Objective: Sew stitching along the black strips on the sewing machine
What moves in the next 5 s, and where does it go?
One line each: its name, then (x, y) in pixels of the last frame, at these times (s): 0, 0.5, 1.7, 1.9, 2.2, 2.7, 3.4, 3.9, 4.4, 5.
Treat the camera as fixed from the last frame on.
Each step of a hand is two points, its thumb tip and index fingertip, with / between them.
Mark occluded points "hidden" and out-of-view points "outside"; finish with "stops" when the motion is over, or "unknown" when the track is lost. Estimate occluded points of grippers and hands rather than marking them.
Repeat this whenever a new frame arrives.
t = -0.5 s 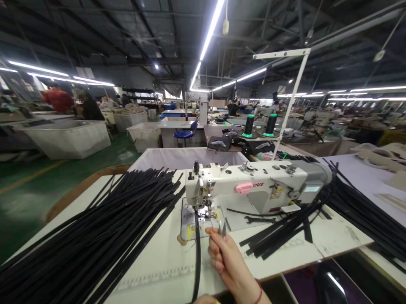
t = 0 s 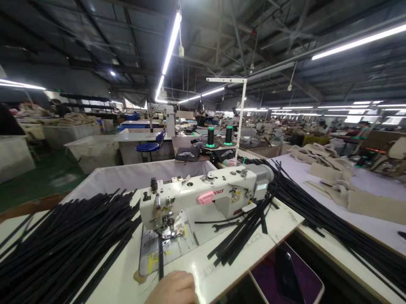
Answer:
small thread snips: hidden hidden (189, 265) (188, 265) (188, 265) (188, 265) (189, 255) (170, 229) (178, 262) (165, 238)
left hand: (202, 303)/outside (182, 289)/(182, 301) (146, 240)/(143, 248) (154, 233)/(151, 241) (153, 234)/(154, 238) (153, 232)/(154, 237) (156, 230)/(158, 232) (157, 228)/(159, 231) (153, 269)/(160, 260) (161, 281)/(164, 289)

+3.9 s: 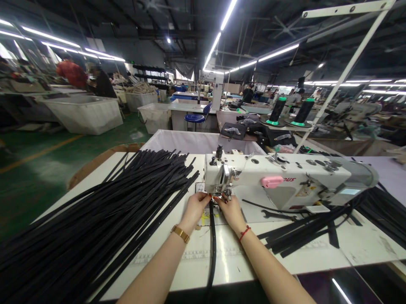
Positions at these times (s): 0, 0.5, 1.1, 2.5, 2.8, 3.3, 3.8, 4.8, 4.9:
small thread snips: (222, 199) (241, 238) (220, 207) (225, 202) stops
left hand: (212, 195)/(212, 198) (216, 232)/(222, 227) (223, 245)/(224, 253) (208, 201)/(209, 201) stops
right hand: (217, 197)/(216, 199) (225, 232)/(224, 239) (214, 207)/(214, 214) (224, 200)/(225, 202) stops

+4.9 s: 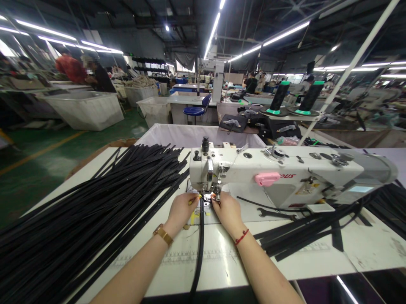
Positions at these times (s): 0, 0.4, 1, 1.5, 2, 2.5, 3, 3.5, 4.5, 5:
right hand: (215, 199)/(216, 201) (214, 199)/(216, 200) (212, 201)/(211, 198) (208, 200)/(207, 196) (208, 201)/(209, 197) (210, 199)/(210, 196) (208, 200)/(208, 196) (213, 200)/(212, 198) stops

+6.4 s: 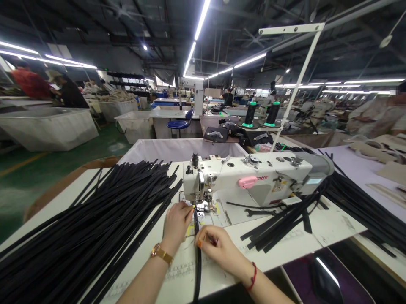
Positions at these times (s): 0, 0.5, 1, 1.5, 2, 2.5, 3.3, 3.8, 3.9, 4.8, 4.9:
black fabric strip: (199, 253) (199, 253) (198, 249) (198, 247) (201, 243) (202, 246) stops
small thread snips: (209, 240) (212, 247) (201, 271) (196, 254) (199, 247) (201, 255) (204, 262) stops
left hand: (193, 211)/(195, 209) (195, 209)/(194, 219) (195, 212)/(195, 214) (189, 213)/(191, 215) stops
right hand: (202, 243)/(197, 246) (204, 247)/(201, 251) (200, 275)/(194, 277) (199, 257)/(200, 233) (202, 250)/(195, 238) (203, 258)/(195, 243) (204, 265)/(197, 244) (204, 264)/(199, 241) stops

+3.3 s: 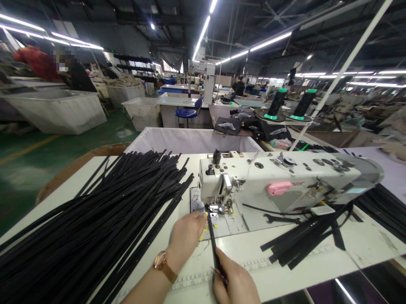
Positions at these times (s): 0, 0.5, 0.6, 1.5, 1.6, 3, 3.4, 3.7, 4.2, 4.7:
small thread snips: (220, 274) (220, 273) (219, 273) (219, 272) (219, 271) (217, 259) (217, 258) (219, 258) stops
right hand: (222, 279)/(212, 251) (222, 278)/(214, 248) (222, 278)/(214, 248) (223, 277)/(214, 247) (223, 277)/(214, 247) (224, 262)/(214, 239) (224, 262)/(215, 236) (223, 260)/(215, 237) stops

